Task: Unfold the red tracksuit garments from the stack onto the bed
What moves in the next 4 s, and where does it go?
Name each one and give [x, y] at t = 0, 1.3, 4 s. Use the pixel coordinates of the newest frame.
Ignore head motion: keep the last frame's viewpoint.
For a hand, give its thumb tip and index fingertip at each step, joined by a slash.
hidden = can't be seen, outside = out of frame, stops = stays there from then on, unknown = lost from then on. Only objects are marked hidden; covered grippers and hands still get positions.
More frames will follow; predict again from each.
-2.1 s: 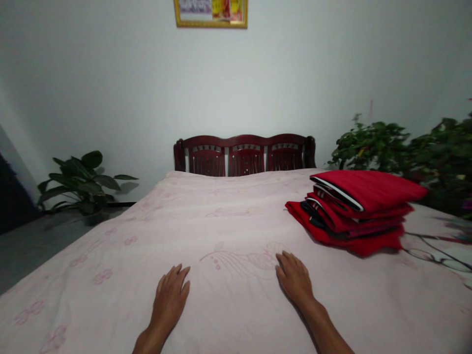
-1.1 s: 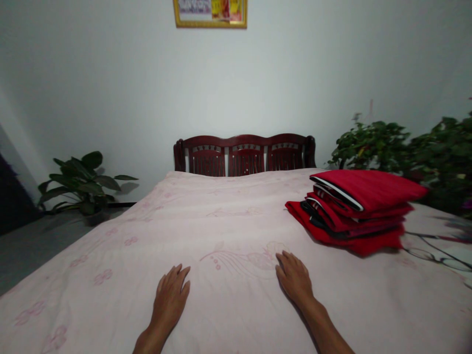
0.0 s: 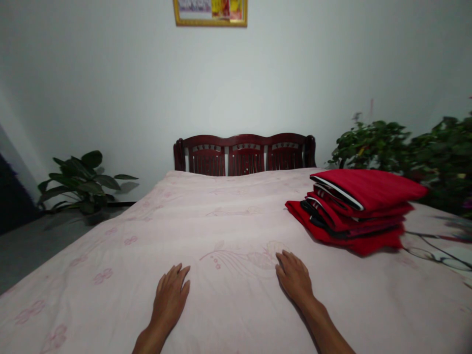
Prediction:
red, navy and white track jacket: [367, 188] [367, 188] [364, 173]
right hand: [281, 265]/[278, 254] [281, 265]/[277, 254] [363, 171]/[374, 169]

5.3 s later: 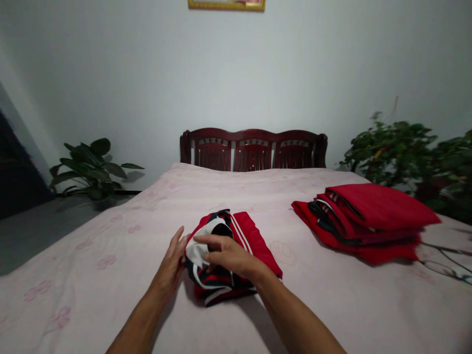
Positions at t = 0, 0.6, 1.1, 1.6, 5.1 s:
red, navy and white track jacket: [235, 252] [227, 258] [205, 265] [220, 259] hidden
left hand: [187, 236]/[184, 227] [194, 253]/[196, 242] [154, 244]/[149, 243] [160, 261]/[167, 239] unknown
right hand: [205, 257]/[195, 240] [209, 289]/[187, 284] [242, 264]/[233, 254] [322, 235]/[325, 225] [246, 267]/[239, 264]

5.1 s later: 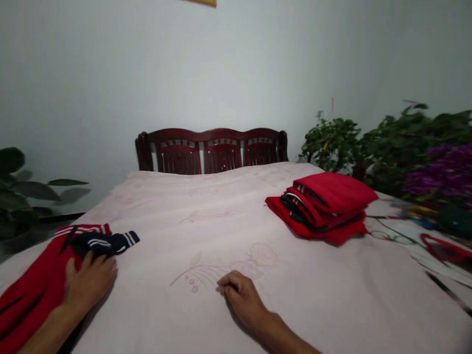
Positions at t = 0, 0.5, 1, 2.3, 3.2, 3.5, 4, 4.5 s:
red, navy and white track jacket: [334, 192] hidden hidden [224, 271] [187, 296] [201, 298] [203, 301] [199, 276]

